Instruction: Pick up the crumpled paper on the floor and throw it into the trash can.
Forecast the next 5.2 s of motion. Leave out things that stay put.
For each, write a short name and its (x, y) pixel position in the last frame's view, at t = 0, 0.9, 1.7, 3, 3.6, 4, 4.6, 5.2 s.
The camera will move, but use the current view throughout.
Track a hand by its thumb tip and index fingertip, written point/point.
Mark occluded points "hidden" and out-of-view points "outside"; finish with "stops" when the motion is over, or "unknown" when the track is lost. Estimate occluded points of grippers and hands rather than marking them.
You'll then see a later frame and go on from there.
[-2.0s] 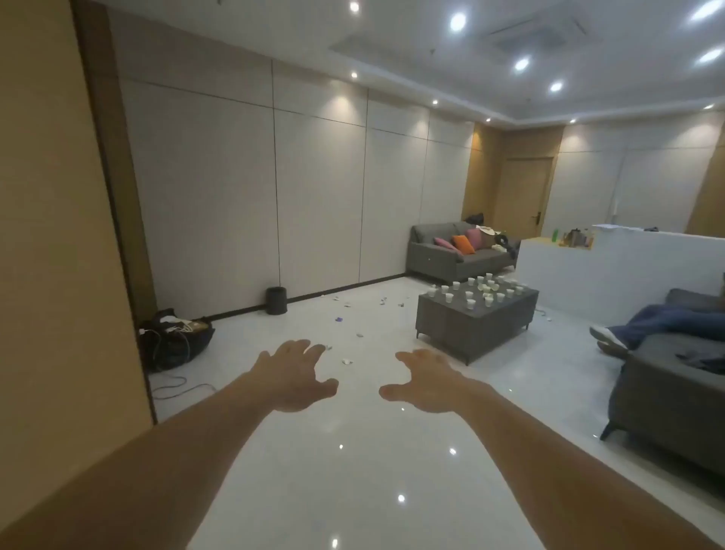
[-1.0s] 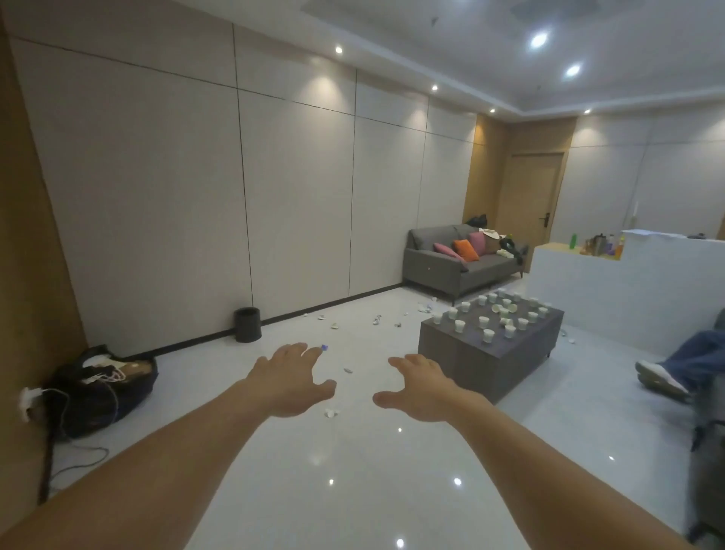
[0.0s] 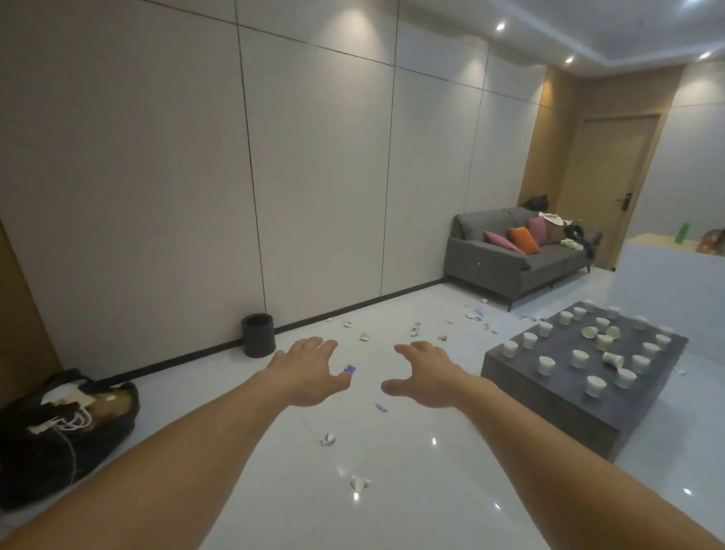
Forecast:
crumpled white paper cup with blue print: (359, 484) (359, 484) (359, 484) (341, 454) (308, 456) (307, 425) (266, 319) (260, 274)
crumpled white and teal paper cup: (327, 439) (327, 439) (327, 439) (327, 439) (326, 427) (324, 419) (289, 315) (280, 275)
left hand: (349, 371)/(334, 336) (347, 278)/(339, 269) (353, 328)/(345, 327) (340, 439)/(337, 436) (307, 450)/(306, 448) (308, 419)/(304, 415) (266, 316)/(262, 313) (263, 273)/(258, 270)
right hand: (383, 382)/(397, 341) (363, 284)/(370, 271) (363, 343)/(365, 339) (339, 452)/(341, 450) (331, 447)/(319, 436) (325, 421)/(323, 418) (289, 315)/(287, 314) (281, 274)/(280, 274)

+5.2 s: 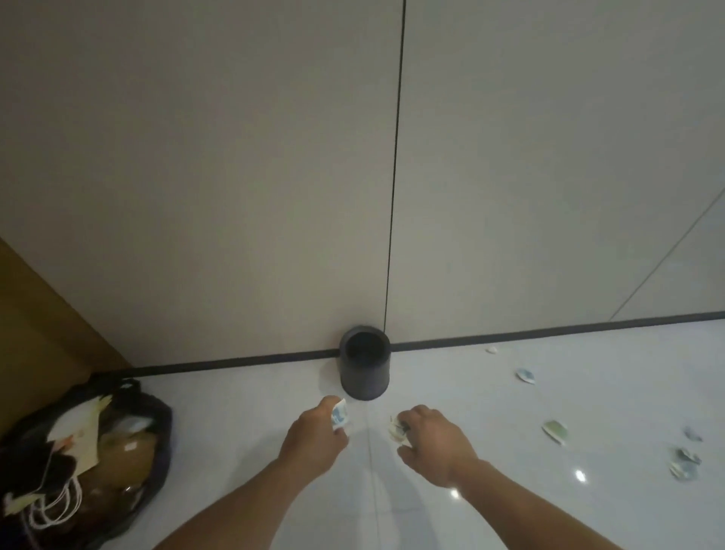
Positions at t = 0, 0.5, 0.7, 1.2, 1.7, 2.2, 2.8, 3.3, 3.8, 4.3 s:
crumpled white paper cup with blue print: (339, 415) (350, 336) (348, 329) (352, 351) (356, 366) stops
crumpled white and teal paper cup: (399, 429) (390, 344) (382, 337) (368, 360) (367, 374) stops
left hand: (344, 426)/(338, 398) (348, 319)/(346, 302) (347, 303)/(346, 291) (362, 319)/(363, 312) (356, 347)/(356, 335) (380, 325)/(384, 313) (475, 406)/(492, 390) outside/(602, 548) outside outside
right hand: (401, 442)/(400, 421) (381, 329)/(384, 318) (373, 315)/(377, 308) (371, 329)/(376, 326) (364, 353)/(375, 347) (387, 333)/(407, 328) (468, 427)/(500, 433) outside outside outside

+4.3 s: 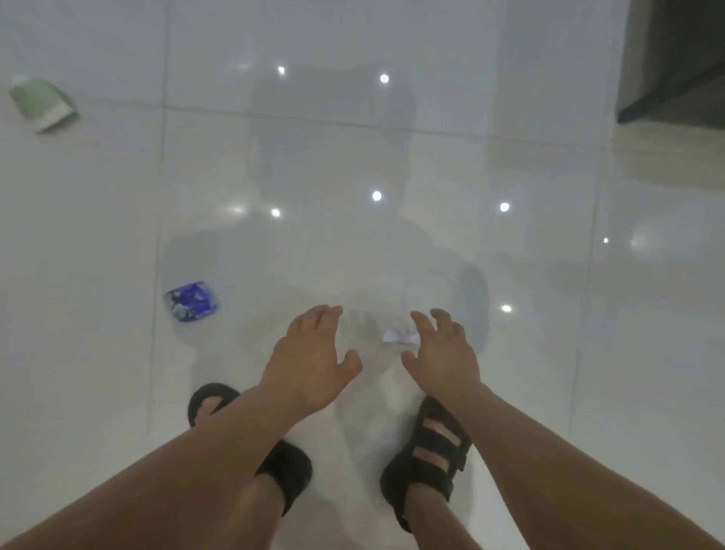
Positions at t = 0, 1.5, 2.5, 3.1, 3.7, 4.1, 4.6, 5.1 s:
crumpled lilac paper: (399, 336) (91, 404) outside hidden outside outside hidden hidden
crumpled purple-blue wrapper: (191, 301) (191, 301) outside hidden outside outside hidden hidden
left hand: (355, 344)/(335, 300) outside outside unknown
right hand: (404, 346)/(414, 308) (136, 341)/(113, 292) outside unknown

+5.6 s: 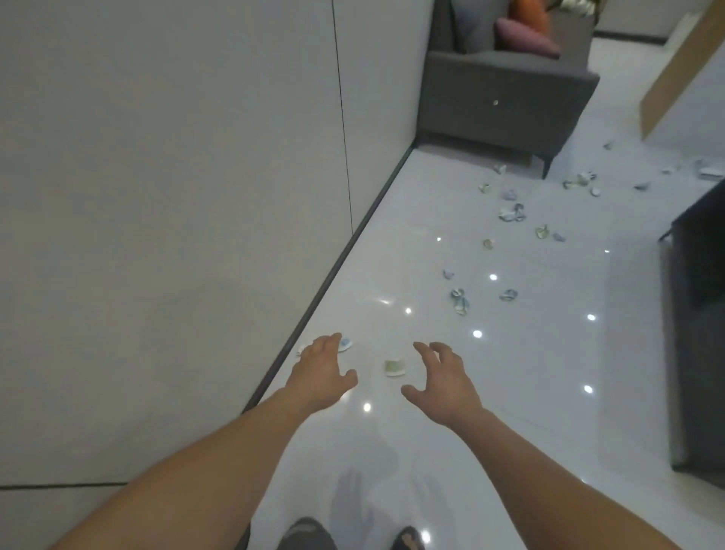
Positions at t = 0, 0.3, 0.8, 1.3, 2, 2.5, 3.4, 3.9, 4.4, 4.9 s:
flattened green paper cup: (394, 367) (394, 367) (394, 367) (394, 367) (359, 359) (327, 390) (268, 345) (226, 409) outside outside
flattened blue paper cup: (344, 344) (344, 344) (344, 344) (344, 344) (344, 344) (344, 344) (291, 323) (263, 362) outside outside
left hand: (355, 369)/(336, 331) (368, 324)/(349, 298) (361, 312)/(344, 302) (366, 354)/(353, 349) (357, 347)/(348, 347) (328, 379)/(321, 382) (268, 340)/(253, 338) (231, 409)/(210, 412) outside outside
right hand: (404, 385)/(417, 341) (406, 341)/(412, 301) (392, 324)/(390, 300) (393, 370)/(384, 352) (357, 359)/(350, 345) (345, 359)/(331, 344) (293, 327)/(277, 315) (273, 370)/(244, 356) outside outside

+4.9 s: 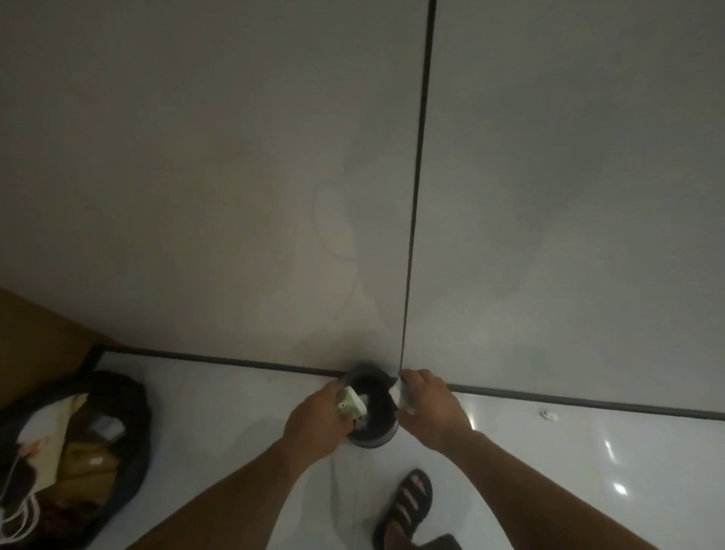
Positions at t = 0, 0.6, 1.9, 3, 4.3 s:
flattened green paper cup: (351, 403) (364, 382) hidden hidden hidden
flattened blue paper cup: (399, 392) (379, 395) hidden hidden hidden
small white paper ball: (548, 415) (548, 415) (548, 415) hidden outside
left hand: (353, 416)/(344, 390) (364, 387)/(360, 371) (522, 444)/(521, 421) (553, 421)/(548, 406) outside
right hand: (393, 410)/(398, 371) (375, 395)/(385, 378) (552, 486)/(580, 479) (550, 426)/(558, 407) outside

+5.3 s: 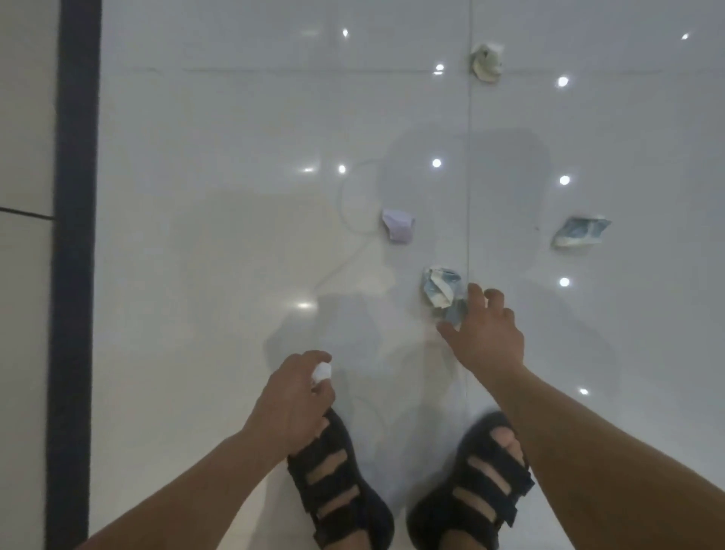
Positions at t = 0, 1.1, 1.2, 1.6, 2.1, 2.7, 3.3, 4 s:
small white paper ball: (322, 372) hidden hidden hidden hidden hidden hidden outside
crushed blue-green and white paper cup: (454, 312) hidden hidden hidden hidden hidden hidden outside

